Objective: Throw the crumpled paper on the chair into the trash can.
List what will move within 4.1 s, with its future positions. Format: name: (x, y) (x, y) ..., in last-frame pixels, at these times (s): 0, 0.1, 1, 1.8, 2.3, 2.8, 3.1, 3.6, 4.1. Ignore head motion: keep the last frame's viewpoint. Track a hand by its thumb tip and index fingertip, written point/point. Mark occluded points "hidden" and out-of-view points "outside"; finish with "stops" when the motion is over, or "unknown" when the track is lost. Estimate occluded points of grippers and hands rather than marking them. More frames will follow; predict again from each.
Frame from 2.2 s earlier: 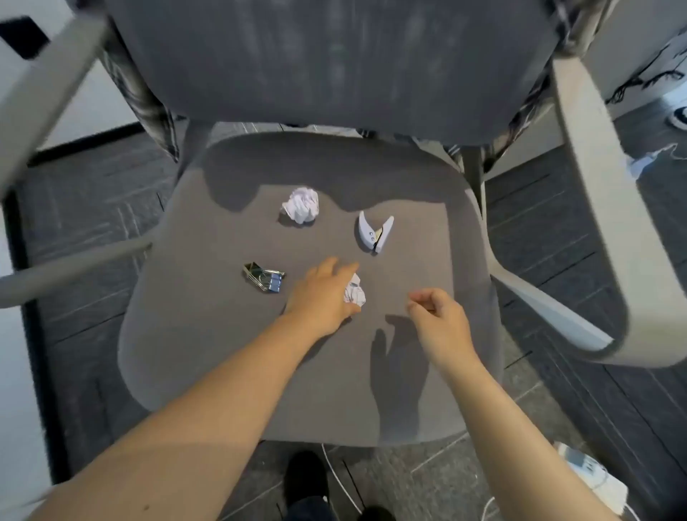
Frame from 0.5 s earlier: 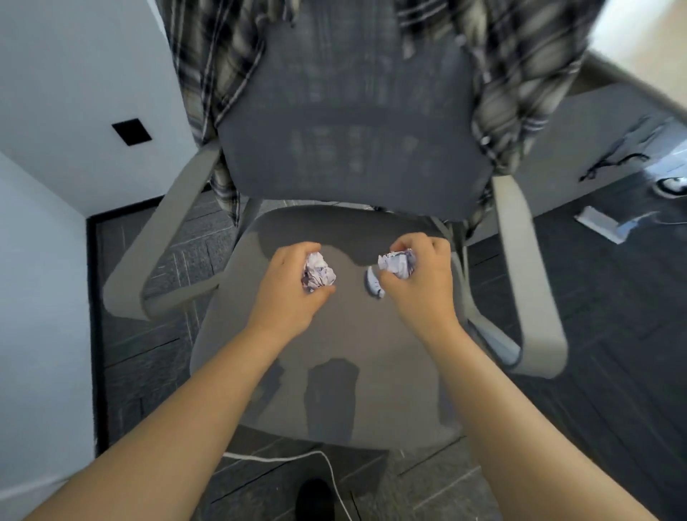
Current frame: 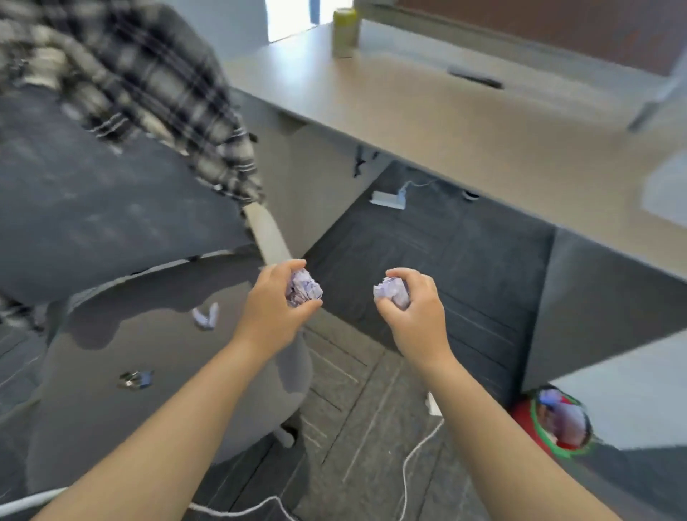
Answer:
crumpled paper ball: (304, 288) (359, 287) (684, 452) (632, 435) hidden hidden hidden hidden hidden
crumpled paper ball: (392, 291) (452, 308) outside outside (654, 454) hidden hidden hidden hidden
left hand: (317, 296)/(305, 257) (373, 299)/(364, 258) (677, 459)/outside (644, 431)/(605, 413) (613, 410)/(606, 408) (686, 419)/outside outside outside outside
right hand: (376, 289)/(380, 271) (436, 304)/(441, 286) outside outside (657, 443)/(654, 452) outside outside unknown

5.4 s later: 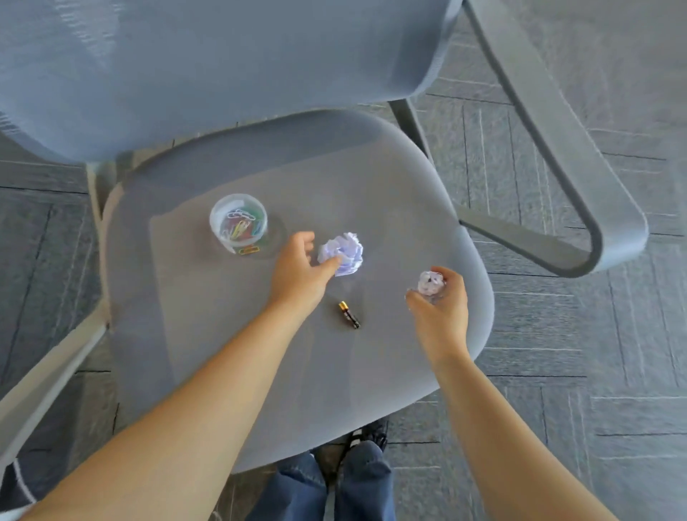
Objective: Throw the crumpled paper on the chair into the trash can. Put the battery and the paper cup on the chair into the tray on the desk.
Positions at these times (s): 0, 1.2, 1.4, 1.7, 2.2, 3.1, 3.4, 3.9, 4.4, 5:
small crumpled paper ball: (430, 284) (182, 277) outside hidden outside hidden hidden hidden hidden hidden
crumpled paper ball: (342, 254) outside hidden hidden outside outside outside hidden hidden hidden
left hand: (338, 254)/(314, 232) outside unknown
right hand: (409, 292)/(424, 267) (142, 322)/(141, 244) outside unknown

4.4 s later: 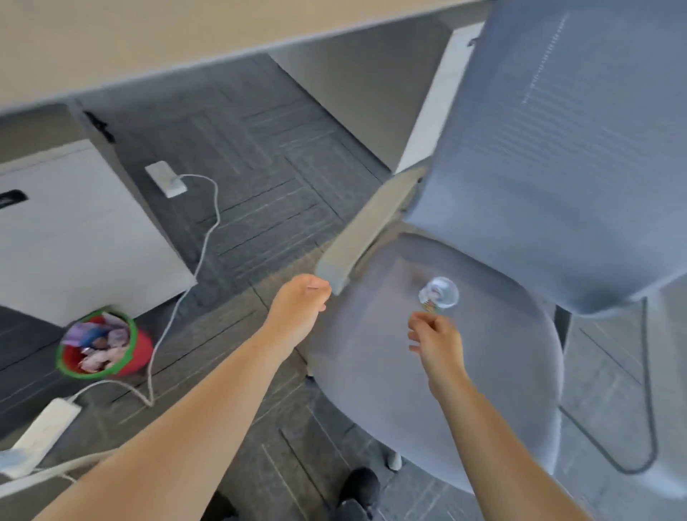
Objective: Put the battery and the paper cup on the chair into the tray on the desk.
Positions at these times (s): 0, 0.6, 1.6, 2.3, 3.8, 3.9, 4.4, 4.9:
black and gold battery: (451, 382) (452, 381) (479, 336) (459, 257) outside outside outside outside
clear cup of paper clips: (439, 293) (439, 293) (442, 293) (381, 250) outside outside outside outside
left hand: (326, 285)/(332, 284) (423, 349)/(419, 348) (447, 308)/(442, 271) (399, 262)/(361, 208) unknown
right hand: (408, 320)/(404, 318) (451, 383)/(456, 383) (479, 329)/(484, 331) (454, 245)/(462, 247) outside outside outside outside

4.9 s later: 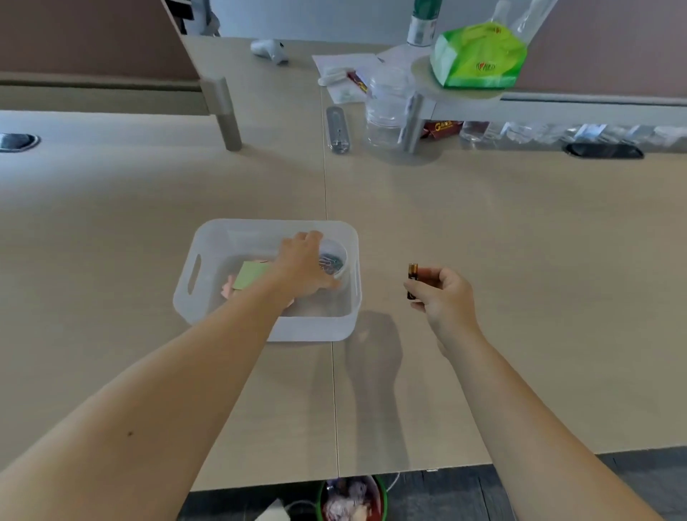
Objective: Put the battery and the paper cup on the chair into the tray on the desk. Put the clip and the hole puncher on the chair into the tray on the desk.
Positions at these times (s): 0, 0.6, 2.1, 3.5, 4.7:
black and gold battery: (412, 281) (302, 254) (122, 500) hidden hidden
clear cup of paper clips: (331, 261) (318, 272) stops
left hand: (339, 280)/(318, 230) (232, 231)/(229, 219) outside unknown
right hand: (403, 278)/(412, 272) (297, 260)/(292, 251) outside unknown

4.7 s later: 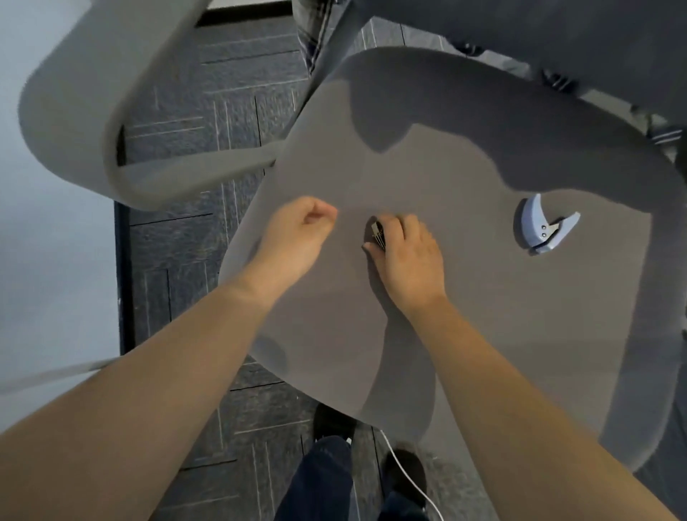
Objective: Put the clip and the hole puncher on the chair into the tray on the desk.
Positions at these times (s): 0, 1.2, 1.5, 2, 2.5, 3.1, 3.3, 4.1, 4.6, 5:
bunch of binder clips: (379, 234) (650, 303) outside hidden hidden hidden hidden hidden hidden hidden
pale blue hole puncher: (547, 227) (551, 222) (624, 217) hidden hidden hidden hidden hidden hidden hidden
left hand: (326, 216)/(338, 210) (541, 238)/(526, 219) (582, 229)/(587, 240) unknown
right hand: (368, 249)/(380, 239) (661, 298)/(659, 286) outside unknown

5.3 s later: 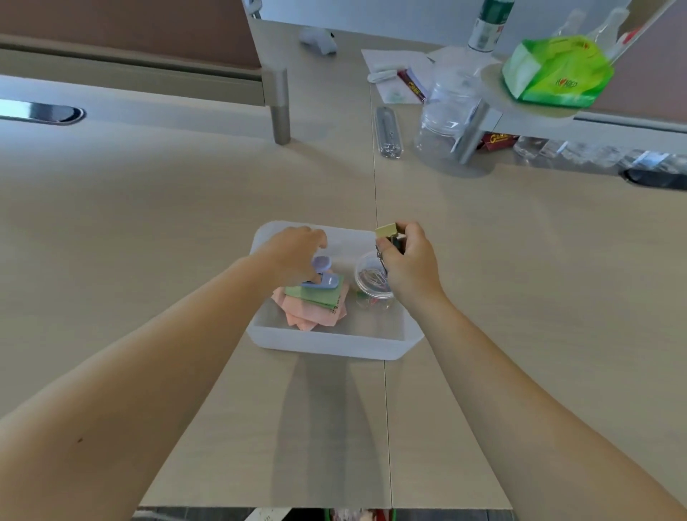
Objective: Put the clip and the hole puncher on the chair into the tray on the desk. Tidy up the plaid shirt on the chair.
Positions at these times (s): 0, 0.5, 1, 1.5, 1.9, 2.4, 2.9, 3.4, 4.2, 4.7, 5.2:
bunch of binder clips: (390, 237) (279, 274) (250, 310) hidden hidden hidden hidden hidden hidden hidden hidden
left hand: (322, 267)/(321, 242) (228, 244)/(233, 246) (215, 251)/(224, 250) outside/(33, 506) unknown
right hand: (379, 233)/(381, 223) (279, 280)/(273, 282) (272, 241)/(267, 249) (139, 469)/outside unknown

